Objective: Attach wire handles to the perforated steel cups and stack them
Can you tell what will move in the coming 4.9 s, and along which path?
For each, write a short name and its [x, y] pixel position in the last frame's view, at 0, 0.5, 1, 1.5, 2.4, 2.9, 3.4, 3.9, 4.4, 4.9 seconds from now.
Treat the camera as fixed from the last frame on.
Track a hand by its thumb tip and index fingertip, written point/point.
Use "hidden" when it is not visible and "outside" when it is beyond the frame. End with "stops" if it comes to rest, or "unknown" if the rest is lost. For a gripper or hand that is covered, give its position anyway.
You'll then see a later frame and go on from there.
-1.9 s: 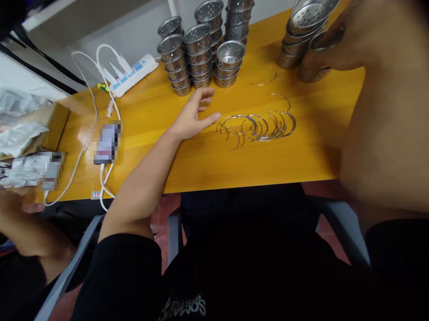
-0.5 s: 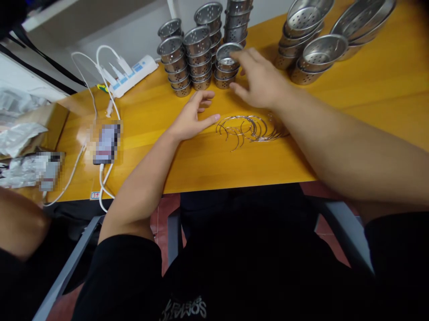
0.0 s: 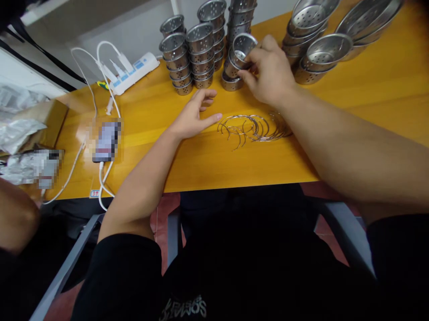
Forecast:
perforated steel cup: [234, 66] [206, 96] [201, 93] [204, 96] [204, 96] [204, 97] [207, 96] [218, 105] [217, 105] [218, 109]
perforated steel cup: [242, 49] [212, 84] [237, 57] [233, 66] stops
curved wire handle: hidden hidden hidden hidden [232, 122] [228, 122] [234, 102] [241, 81] stops
left hand: [218, 120]/[216, 96] [219, 111]/[209, 78] [211, 107]/[201, 77] [215, 110]/[205, 84] [213, 110]/[203, 85] [212, 109]/[203, 84] [214, 112]/[207, 85] [217, 123]/[222, 97] [213, 124]/[220, 101] [218, 121]/[222, 105]
right hand: [233, 78]/[242, 72] [210, 111]/[221, 107] [228, 83]/[235, 80] [226, 91]/[233, 84] [230, 130]/[237, 120] [237, 123]/[237, 121] [233, 98]/[234, 95] [236, 67]/[242, 68] [238, 66]/[243, 68] [231, 71]/[239, 66]

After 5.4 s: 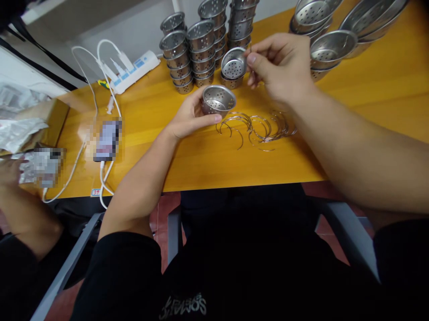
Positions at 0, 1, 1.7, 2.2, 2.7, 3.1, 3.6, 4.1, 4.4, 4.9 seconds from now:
perforated steel cup: [218, 101] [205, 96] [206, 94] [211, 96] [215, 98] [216, 99] [218, 102] [212, 101] stops
curved wire handle: [245, 64] [238, 70] [237, 72] [221, 87] [223, 87] [221, 87] [221, 94] [218, 102] stops
left hand: [218, 121]/[219, 93] [217, 117]/[206, 83] [217, 112]/[207, 80] [221, 115]/[211, 79] [227, 118]/[216, 83] [227, 123]/[216, 85] [228, 126]/[219, 87] [220, 119]/[218, 93] [224, 122]/[217, 94] [224, 123]/[217, 93]
right hand: [240, 58]/[242, 61] [225, 79]/[237, 76] [227, 80]/[236, 79] [213, 90]/[223, 92] [212, 91]/[225, 92] [214, 94]/[225, 93] [214, 97]/[220, 93] [225, 108]/[228, 103] [214, 108]/[227, 102] [220, 104]/[225, 104]

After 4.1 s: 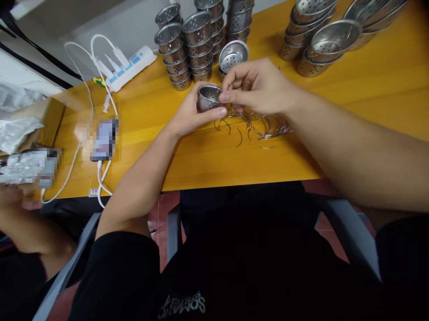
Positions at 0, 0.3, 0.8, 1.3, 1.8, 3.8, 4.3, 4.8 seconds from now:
perforated steel cup: [209, 97] [211, 99] [210, 100] [206, 95] [205, 95] hidden [350, 16] [350, 16]
curved wire handle: [214, 98] [213, 97] [213, 98] [210, 96] [206, 98] hidden hidden hidden
left hand: [218, 116]/[215, 89] [222, 119]/[215, 90] [222, 120]/[214, 89] [218, 109]/[210, 78] [218, 115]/[210, 79] [216, 115]/[211, 82] [217, 114]/[212, 84] [215, 115]/[213, 86]
right hand: [221, 104]/[225, 99] [211, 104]/[225, 97] [216, 99]/[222, 100] [212, 90]/[224, 95] [219, 101]/[211, 106] unknown

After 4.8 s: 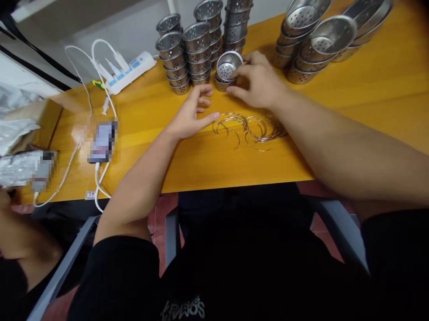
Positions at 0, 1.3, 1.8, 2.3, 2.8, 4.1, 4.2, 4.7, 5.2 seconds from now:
perforated steel cup: [229, 66] [204, 95] [215, 107] [214, 107] [213, 104] [211, 101] [211, 101] [218, 113] [218, 109]
curved wire handle: hidden hidden hidden hidden [227, 122] [238, 92] [239, 92] [233, 90] [229, 84]
pile of wire handles: [253, 129] [253, 129] [249, 131] [238, 133] [241, 131] stops
left hand: [214, 119]/[212, 91] [214, 108]/[205, 80] [218, 126]/[217, 99] [218, 128]/[218, 100] [220, 120]/[217, 97] [210, 126]/[212, 92] [211, 125]/[212, 93] [216, 132]/[223, 110] [216, 129]/[223, 107]
right hand: [222, 89]/[223, 79] [258, 100]/[260, 98] [246, 119]/[255, 115] [248, 134]/[233, 119] [233, 126]/[233, 120] [229, 91]/[237, 79] [226, 87]/[239, 76] [223, 74]/[239, 71] [228, 68]/[240, 63]

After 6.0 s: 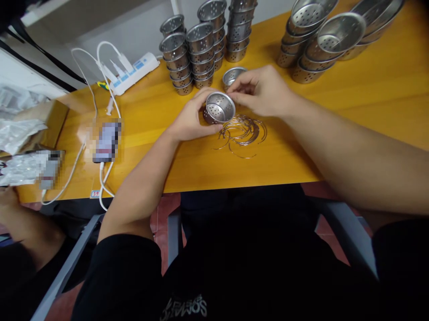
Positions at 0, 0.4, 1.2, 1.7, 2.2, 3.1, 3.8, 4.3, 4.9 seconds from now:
perforated steel cup: [219, 108] [214, 96] [213, 96] [215, 98] [217, 98] [211, 101] [209, 99] stops
curved wire handle: [225, 94] [236, 79] [232, 75] [225, 87] [221, 94] [214, 104] [212, 102] [209, 101] [207, 103]
left hand: [222, 135]/[224, 97] [213, 125]/[213, 83] [215, 126]/[212, 81] [216, 124]/[215, 86] [226, 122]/[217, 84] [222, 122]/[217, 91] [220, 120]/[214, 88] [215, 118]/[209, 85] [215, 119]/[211, 84]
right hand: [218, 104]/[225, 99] [228, 89]/[236, 81] [222, 85]/[231, 80] [222, 94]/[222, 94] [212, 95]/[218, 87] [225, 111]/[228, 103] [219, 108]/[218, 97] [213, 115]/[213, 102] [213, 119]/[215, 104]

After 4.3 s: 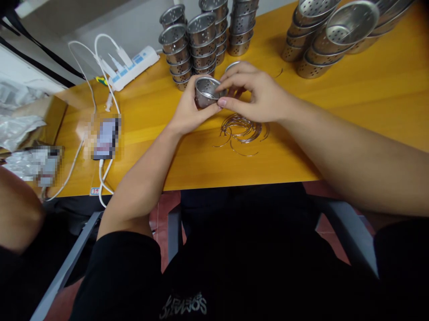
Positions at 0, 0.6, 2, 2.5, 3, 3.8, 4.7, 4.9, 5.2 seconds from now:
perforated steel cup: [207, 93] [208, 91] hidden hidden hidden [363, 7] stops
perforated steel cup: [232, 67] [232, 67] [232, 67] [232, 67] [232, 67] [211, 91] stops
curved wire handle: hidden hidden hidden hidden hidden hidden [233, 117] [234, 114] [236, 108]
left hand: [215, 115]/[210, 80] [216, 115]/[211, 78] [218, 115]/[217, 87] [219, 116]/[217, 88] [220, 117]/[217, 89] [221, 111]/[212, 74] stops

